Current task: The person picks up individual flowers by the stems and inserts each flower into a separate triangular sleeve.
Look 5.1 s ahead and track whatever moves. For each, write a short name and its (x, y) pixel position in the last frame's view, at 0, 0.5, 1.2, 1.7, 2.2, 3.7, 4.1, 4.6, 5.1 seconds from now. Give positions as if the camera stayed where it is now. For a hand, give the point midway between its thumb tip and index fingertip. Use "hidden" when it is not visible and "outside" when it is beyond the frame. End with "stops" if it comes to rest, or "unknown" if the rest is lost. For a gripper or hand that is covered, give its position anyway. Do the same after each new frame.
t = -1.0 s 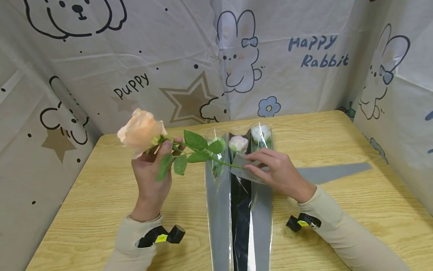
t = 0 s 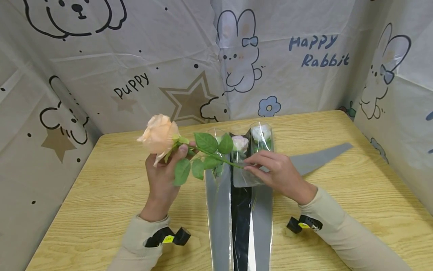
peach rose with green stem: (170, 139) (180, 142) (182, 146) (194, 151) (206, 156) (228, 171) (231, 174) (231, 173) (231, 163)
gray triangular flower sleeve: (296, 165) (297, 169) (299, 188) (298, 189) (299, 187) (301, 182) (300, 180) (304, 180) (306, 176)
left hand: (180, 141) (193, 147) (196, 151) (206, 155) (215, 159) (224, 170) (227, 174) (221, 169) (216, 164)
right hand: (240, 167) (240, 168) (242, 165) (244, 163) (243, 164) (236, 175) (237, 178) (239, 169) (244, 160)

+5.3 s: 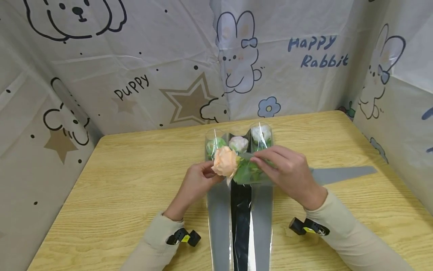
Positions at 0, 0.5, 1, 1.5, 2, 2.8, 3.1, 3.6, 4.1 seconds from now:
peach rose with green stem: (232, 163) (231, 164) (230, 167) (234, 172) (231, 172) (236, 158) (241, 157) (243, 160) (245, 164)
gray triangular flower sleeve: (308, 176) (309, 186) (310, 188) (309, 190) (310, 191) (320, 187) (326, 189) (332, 189) (330, 188)
left hand: (221, 170) (245, 176) (240, 175) (240, 173) (238, 172) (217, 157) (212, 154) (221, 160) (227, 165)
right hand: (247, 158) (245, 162) (240, 168) (247, 158) (247, 161) (256, 152) (260, 151) (256, 153) (251, 157)

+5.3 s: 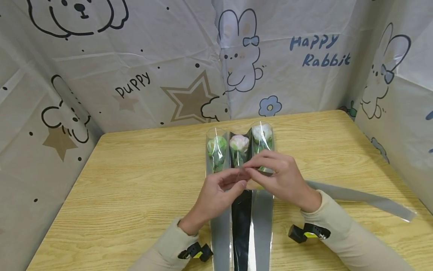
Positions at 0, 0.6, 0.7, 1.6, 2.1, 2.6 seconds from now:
peach rose with green stem: (256, 183) (255, 177) (254, 176) (221, 118) (190, 97) hidden
gray triangular flower sleeve: (323, 190) (315, 186) (306, 184) (252, 176) (207, 174) hidden
left hand: (241, 175) (215, 156) (212, 153) (234, 156) (190, 129) unknown
right hand: (239, 169) (239, 161) (238, 157) (223, 83) (251, 103) unknown

